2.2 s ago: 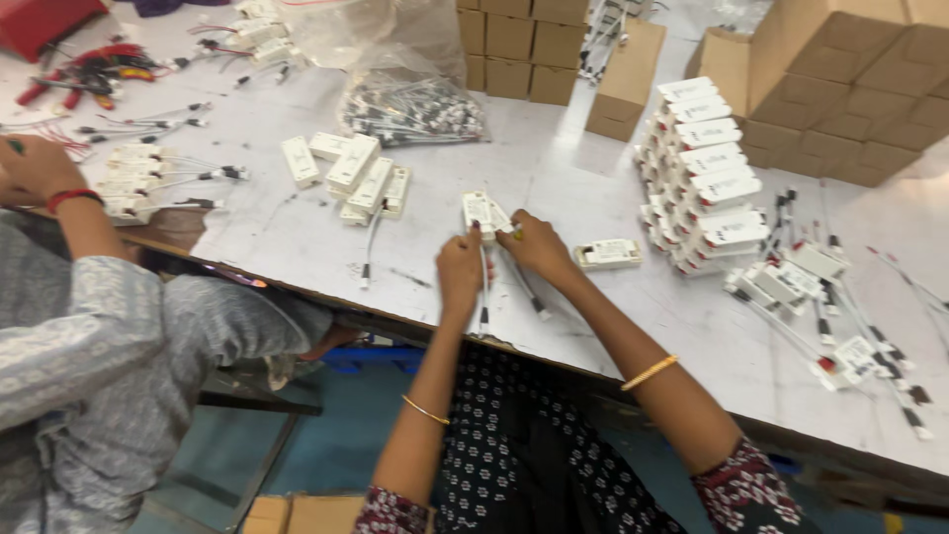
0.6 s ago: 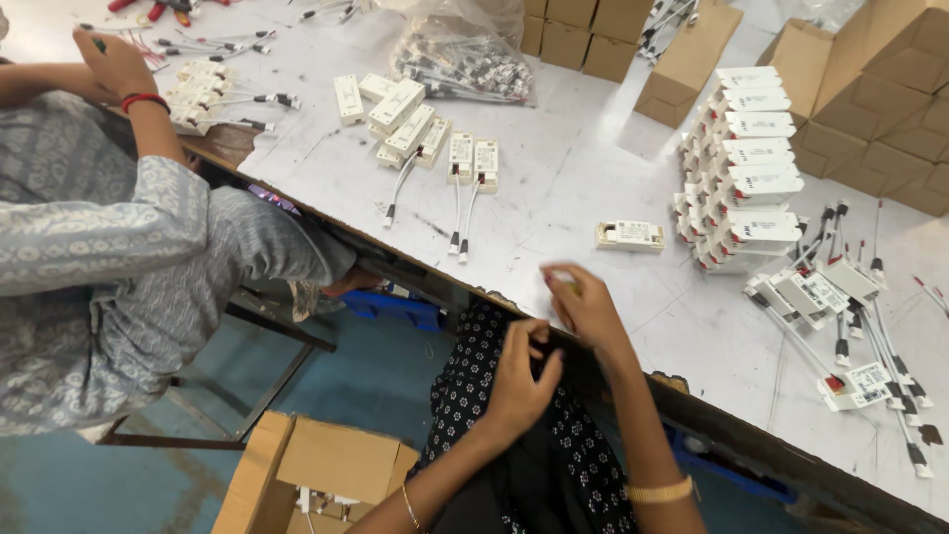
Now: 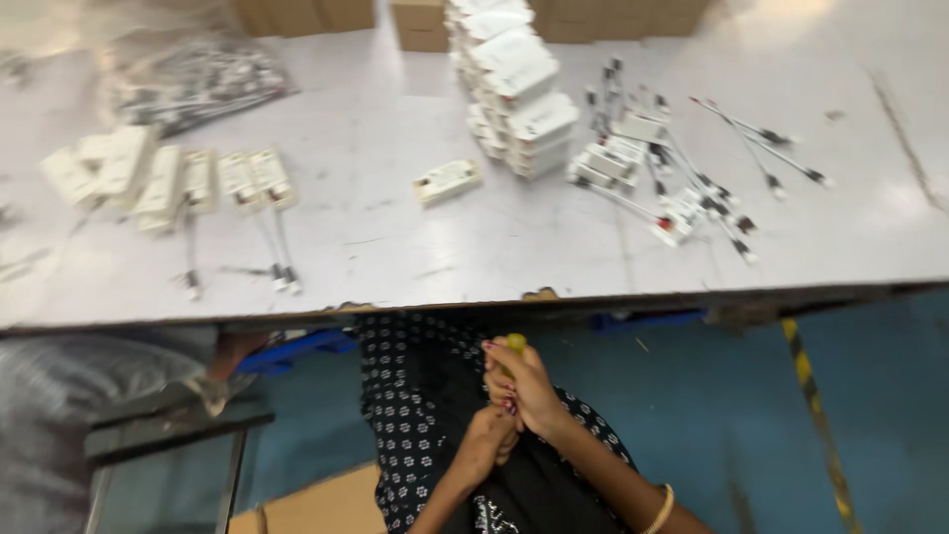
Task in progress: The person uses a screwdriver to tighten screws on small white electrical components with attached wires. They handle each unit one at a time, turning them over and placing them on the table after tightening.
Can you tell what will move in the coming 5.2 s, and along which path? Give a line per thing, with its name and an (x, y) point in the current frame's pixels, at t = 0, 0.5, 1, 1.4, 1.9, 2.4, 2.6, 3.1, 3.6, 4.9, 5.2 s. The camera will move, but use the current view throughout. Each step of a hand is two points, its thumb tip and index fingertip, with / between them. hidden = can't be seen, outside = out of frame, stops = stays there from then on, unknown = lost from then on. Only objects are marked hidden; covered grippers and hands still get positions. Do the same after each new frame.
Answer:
yellow-handled screwdriver: (515, 350) (730, 186) (750, 122) (866, 28) (648, 285) (578, 294) (570, 291) (530, 256) (540, 240) (649, 245) (649, 241)
white wire with connector: hidden hidden hidden (792, 31) (560, 322) (526, 295) (522, 293) (482, 274) (454, 260) (471, 319) (477, 330)
white labelled driver module: (446, 182) (446, 182) (446, 182) (446, 182) (446, 182) (446, 182) (446, 182) (446, 182) (489, 226) (502, 260) (502, 260)
left hand: (512, 416)/(514, 431) (475, 384)/(488, 391) (493, 389)/(510, 390) (509, 383)/(520, 389) (529, 323)/(544, 306) (517, 303)/(519, 295) (509, 300)/(516, 287) (460, 248)/(468, 244) (462, 253)/(462, 249) (509, 284)/(505, 280) (520, 294)/(510, 288)
right hand: (490, 348)/(495, 366) (703, 173)/(700, 173) (697, 107)/(710, 95) outside (602, 309)/(591, 298) (536, 283)/(532, 278) (528, 280)/(529, 279) (501, 234)/(499, 235) (497, 257)/(480, 218) (824, 197)/(706, 238) (821, 184)/(708, 249)

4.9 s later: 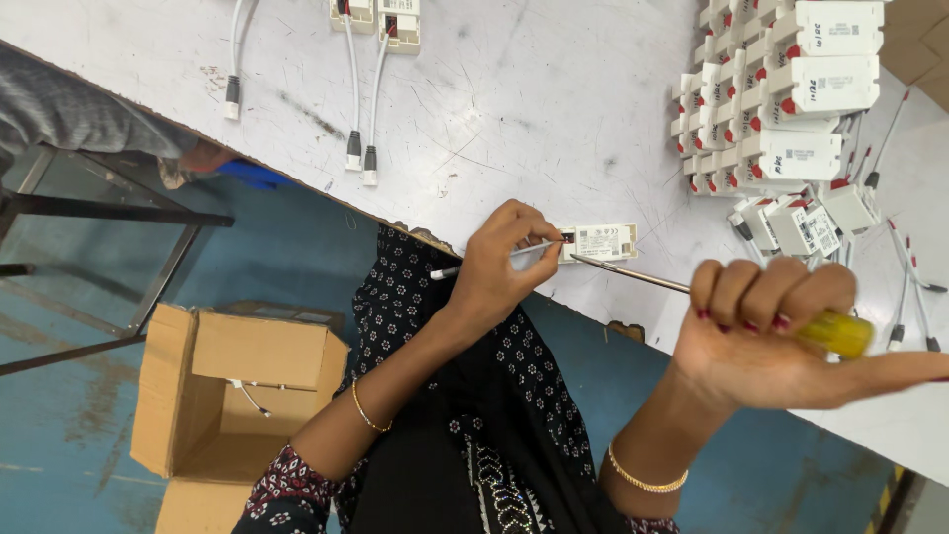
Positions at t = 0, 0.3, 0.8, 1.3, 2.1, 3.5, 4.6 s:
yellow-handled screwdriver: (722, 298) (725, 296) (718, 299) (708, 293) (690, 281) (645, 252) (643, 234)
white wire with connector: (498, 258) (498, 271) (500, 278) (500, 278) (499, 267) (490, 237) (496, 228)
left hand: (558, 248)/(555, 240) (560, 262)/(555, 251) (566, 270)/(560, 259) (566, 270)/(560, 257) (562, 257)/(557, 248) (545, 236)/(543, 229) (547, 222)/(546, 215)
right hand: (930, 371)/(792, 337) (945, 363)/(784, 348) (917, 343)/(774, 341) (940, 339)/(764, 328) (871, 315)/(746, 312) (759, 231)/(682, 258) (705, 188)/(663, 237)

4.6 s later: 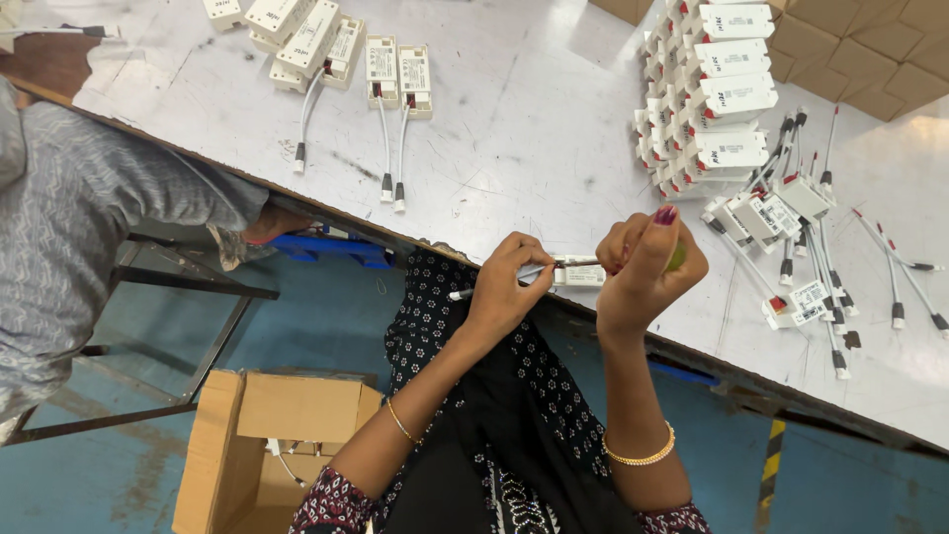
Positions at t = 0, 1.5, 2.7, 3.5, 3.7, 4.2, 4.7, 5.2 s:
yellow-handled screwdriver: (626, 260) (653, 270) (668, 263) (672, 251) (674, 249) (667, 250) stops
white wire with connector: (504, 279) (524, 291) (528, 291) (534, 297) (532, 294) (528, 293) (525, 294) (519, 293)
left hand: (549, 269)/(548, 263) (573, 275)/(569, 272) (577, 268)/(571, 264) (584, 269)/(581, 256) (581, 271)/(579, 261) (580, 269)/(577, 257) (575, 271)/(573, 261) (568, 272)/(563, 263)
right hand: (668, 213)/(646, 261) (722, 226)/(692, 267) (766, 239)/(726, 263) (757, 216)/(728, 226) (754, 225)/(719, 236) (742, 217)/(715, 241) stops

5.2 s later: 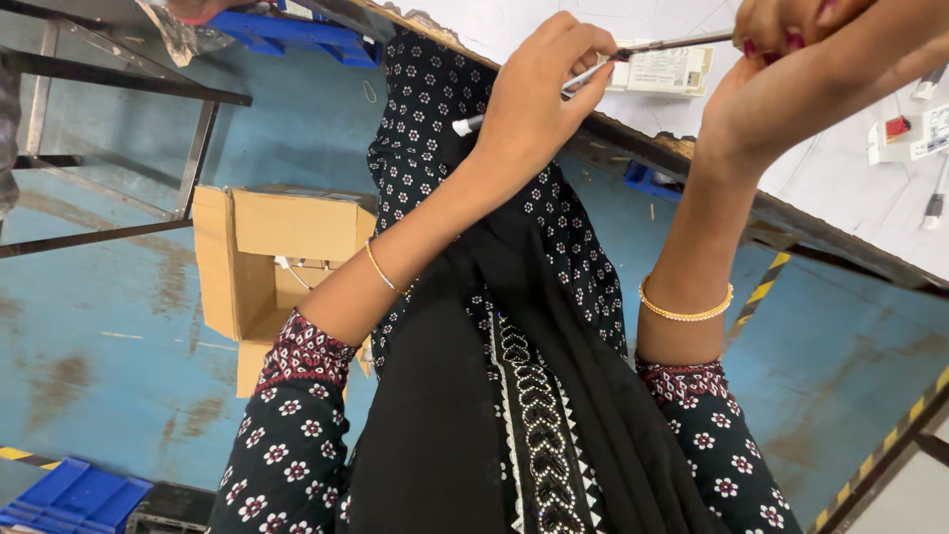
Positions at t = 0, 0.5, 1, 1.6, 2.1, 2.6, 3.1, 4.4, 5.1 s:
yellow-handled screwdriver: (756, 33) (748, 38) (745, 34) (743, 36) (743, 39) (741, 40) (739, 36) (743, 24) (737, 37)
white wire with connector: (535, 98) (529, 85) (526, 90) (530, 91) (524, 102) (519, 81) (516, 92) (507, 52) (502, 68)
left hand: (608, 66)/(604, 52) (604, 59)/(599, 53) (603, 61)/(591, 48) (601, 62)/(588, 54) (591, 65)/(581, 56) (591, 53)/(583, 51) (585, 60)/(572, 57) (583, 49)/(571, 48) (575, 60)/(563, 62)
right hand: outside/(838, 22) outside/(826, 34) outside/(842, 11) (891, 0)/(839, 18) outside outside outside/(806, 18) outside/(811, 23) outside/(800, 40)

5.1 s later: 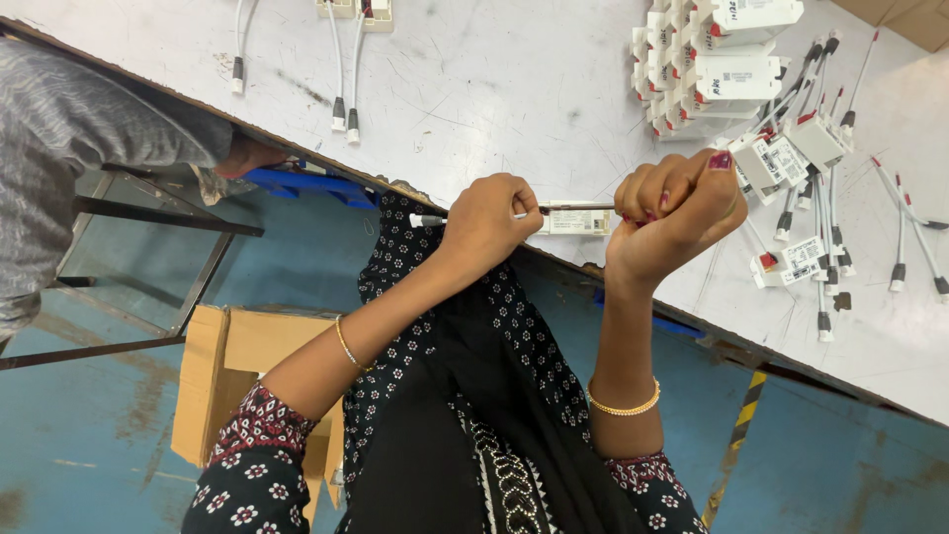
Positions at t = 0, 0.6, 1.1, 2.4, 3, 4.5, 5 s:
yellow-handled screwdriver: (641, 206) (636, 212) (628, 218) (632, 212) (632, 176) (635, 176) (623, 173)
white wire with connector: (476, 218) (470, 228) (486, 219) (501, 234) (504, 227) (488, 217) (482, 202)
left hand: (534, 213)/(525, 215) (536, 217)/(523, 216) (541, 208)/(535, 208) (555, 216)/(549, 217) (559, 202)/(548, 211) (543, 213)/(537, 204) (524, 210)/(538, 195)
right hand: (725, 159)/(685, 209) (718, 167)/(680, 216) (697, 185)/(666, 231) (678, 170)/(670, 224) (678, 122)/(664, 148) (703, 119)/(678, 176) (681, 119)/(665, 174)

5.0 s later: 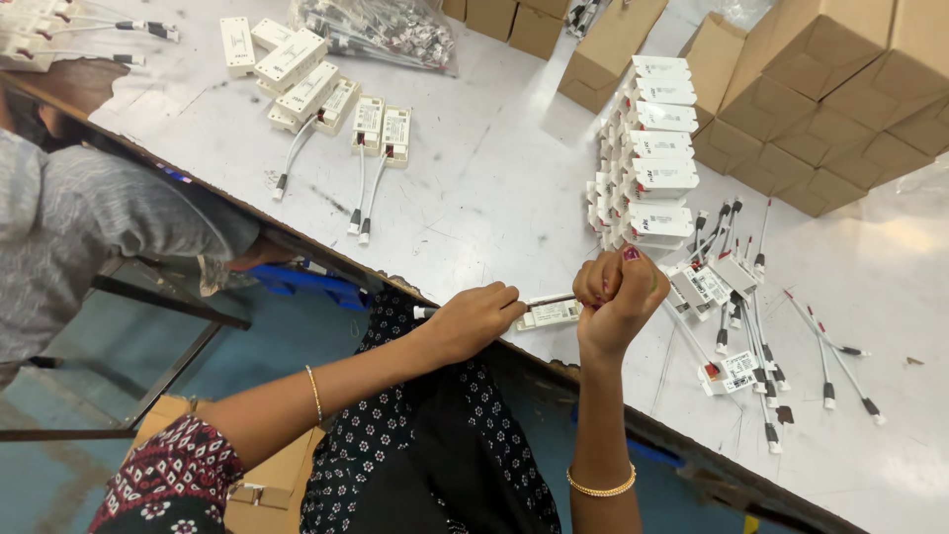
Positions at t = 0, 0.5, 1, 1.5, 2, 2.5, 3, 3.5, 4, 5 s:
yellow-handled screwdriver: (587, 292) (589, 294) (587, 302) (617, 320) (573, 350) (580, 359) (607, 374) (587, 384) (603, 379) (591, 380)
white wire with connector: (467, 311) (467, 319) (478, 316) (489, 312) (468, 320) (466, 321) (481, 342) (488, 353) (494, 353) (508, 358)
white labelled driver module: (549, 313) (549, 313) (549, 313) (549, 313) (542, 317) (541, 329) (555, 344) (562, 351) (559, 364) (551, 349)
left hand: (505, 322)/(517, 309) (512, 323)/(512, 313) (513, 329)/(512, 323) (511, 312)/(516, 307) (516, 316)/(514, 309) (511, 320)/(511, 317) (524, 346)/(530, 341) (538, 358)/(537, 351) (541, 363)/(545, 356) (525, 358)/(520, 349)
right hand: (631, 254)/(622, 296) (626, 259)/(616, 298) (631, 264)/(619, 306) (673, 268)/(656, 312) (540, 339)/(551, 300) (546, 344)/(553, 307) (570, 372)/(566, 327) (549, 368)/(552, 357) (565, 371)/(564, 371) (554, 378)/(563, 334)

